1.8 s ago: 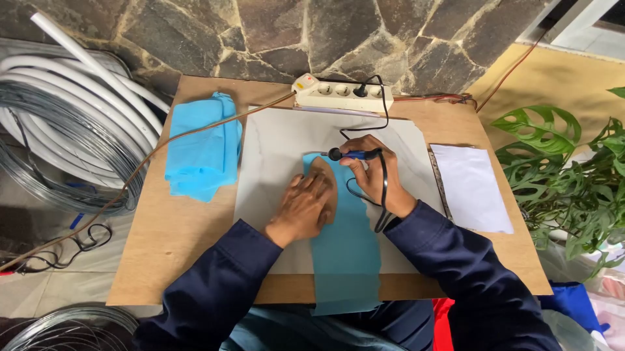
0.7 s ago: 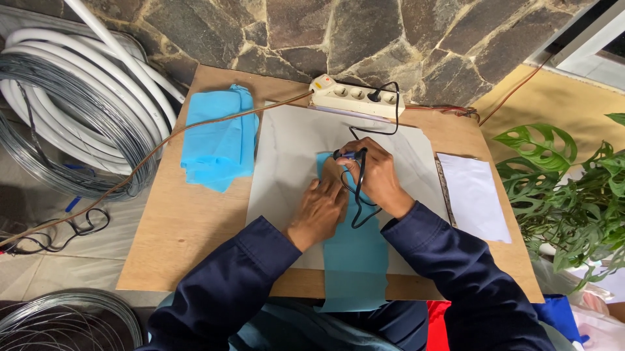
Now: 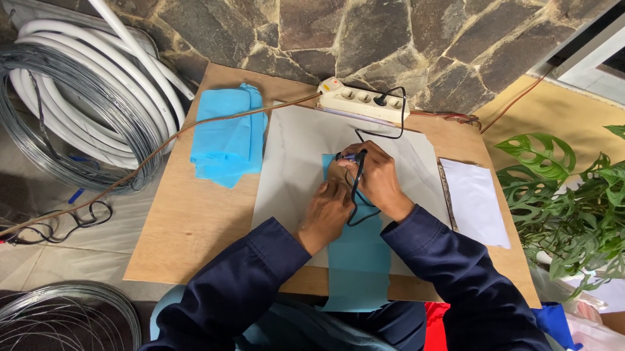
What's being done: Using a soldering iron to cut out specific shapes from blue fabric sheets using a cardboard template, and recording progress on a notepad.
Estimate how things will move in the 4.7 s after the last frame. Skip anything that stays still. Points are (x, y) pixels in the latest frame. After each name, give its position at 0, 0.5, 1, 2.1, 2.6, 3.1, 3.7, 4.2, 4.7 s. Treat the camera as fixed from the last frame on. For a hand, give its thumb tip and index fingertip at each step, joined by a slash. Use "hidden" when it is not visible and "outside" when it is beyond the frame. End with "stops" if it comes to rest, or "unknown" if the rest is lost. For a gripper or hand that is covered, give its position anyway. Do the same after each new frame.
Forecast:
blue and black soldering iron: (349, 156) (347, 163) (346, 167) (350, 180) (353, 184) (356, 190) (359, 200) (436, 208) (560, 195)
left hand: (343, 207)/(348, 200) (347, 210)/(348, 203) (348, 208)/(345, 207) (338, 207)/(338, 220) (343, 214)/(329, 205) (337, 215)/(321, 195) (338, 215)/(320, 196) (341, 214)/(333, 188) (342, 217)/(332, 177)
right hand: (340, 158)/(348, 158) (336, 165)/(345, 162) (335, 168)/(344, 166) (341, 180)/(347, 178) (343, 185)/(351, 182) (347, 191)/(353, 187) (348, 200)/(355, 196) (430, 208)/(430, 206) (552, 190)/(539, 189)

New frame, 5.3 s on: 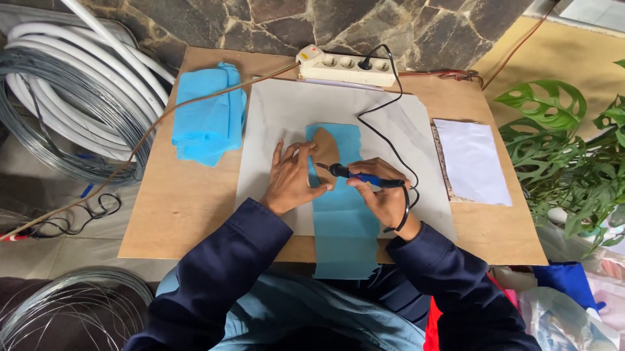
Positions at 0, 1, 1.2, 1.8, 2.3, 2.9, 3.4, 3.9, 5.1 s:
blue and black soldering iron: (357, 176) (342, 182) (343, 185) (347, 185) (353, 193) (360, 201) (364, 206) (367, 208) (399, 201)
left hand: (326, 186)/(314, 147) (329, 187)/(314, 148) (328, 188)/(316, 149) (328, 199)/(320, 164) (329, 200)/(321, 162) (331, 201)/(321, 161) (330, 200)/(322, 161) (330, 200)/(322, 161) (329, 176)/(322, 162)
right hand: (345, 178)/(351, 171) (330, 183)/(337, 178) (333, 186)/(340, 180) (336, 185)/(343, 180) (342, 193)/(349, 187) (349, 201)/(354, 196) (356, 206)/(359, 200) (357, 208)/(362, 202) (393, 202)/(396, 197)

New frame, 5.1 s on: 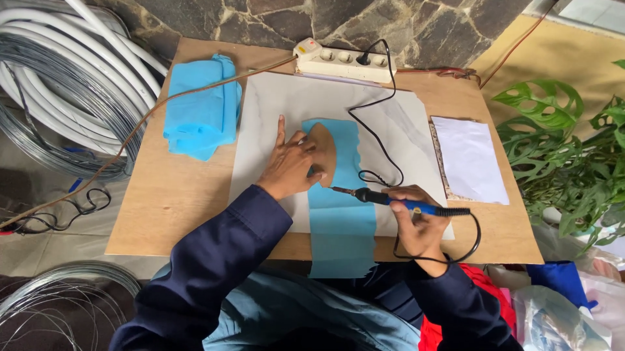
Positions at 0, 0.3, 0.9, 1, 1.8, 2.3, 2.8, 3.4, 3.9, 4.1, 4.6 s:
right hand: (389, 201)/(392, 196) (388, 195)/(391, 192) (381, 193)/(382, 188) (380, 194)/(382, 189) (383, 192)/(386, 189) (387, 192)/(389, 188) (390, 191)/(391, 188) (381, 192)/(382, 189) (383, 194)/(385, 189) (386, 192)/(387, 189) (388, 192)/(392, 188)

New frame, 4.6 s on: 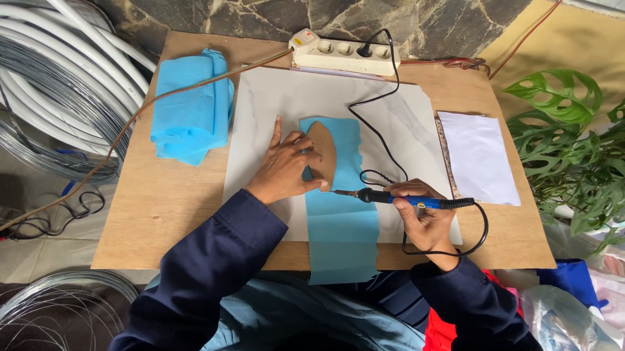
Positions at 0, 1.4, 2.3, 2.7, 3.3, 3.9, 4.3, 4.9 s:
blue and black soldering iron: (399, 199) (397, 201) (505, 177) (489, 165) (481, 163) stops
right hand: (392, 198)/(396, 194) (389, 202)/(389, 196) (498, 178)/(501, 174) (493, 173)/(490, 163) (499, 180)/(489, 160) (537, 157)/(543, 137) (347, 161)/(345, 156) (334, 136)/(337, 134)

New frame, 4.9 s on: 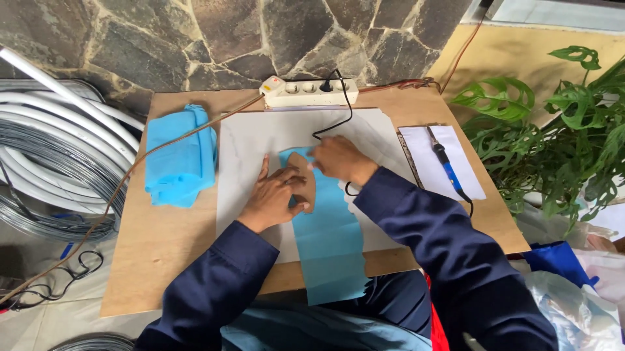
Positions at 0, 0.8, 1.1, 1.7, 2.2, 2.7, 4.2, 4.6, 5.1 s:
black-handled scissors: hidden outside outside outside outside outside (471, 264) hidden hidden
right hand: (313, 164)/(316, 162) (299, 150)/(297, 138) outside outside outside outside (469, 269)/(464, 264) (476, 260)/(475, 254) (480, 280)/(486, 276)

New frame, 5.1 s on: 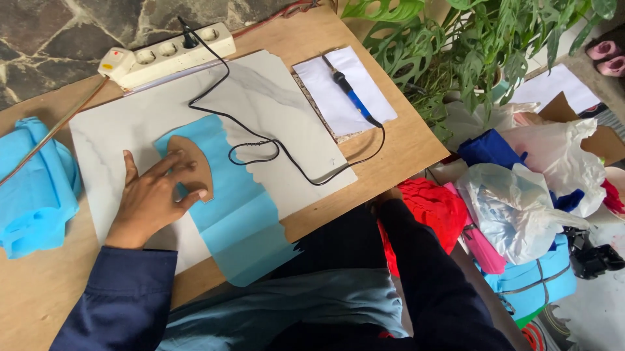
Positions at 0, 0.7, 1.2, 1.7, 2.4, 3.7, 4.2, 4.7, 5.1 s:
left hand: (205, 193)/(198, 169) (210, 202)/(192, 165) (215, 204)/(199, 172) (211, 203)/(199, 174) stops
right hand: (423, 198)/(427, 192) (394, 146)/(385, 131) (197, 139)/(192, 138) (185, 138)/(192, 144) (178, 140)/(191, 143) (178, 137)/(176, 132) (391, 80)/(391, 77) (347, 113)/(350, 115) (340, 102)/(336, 97)

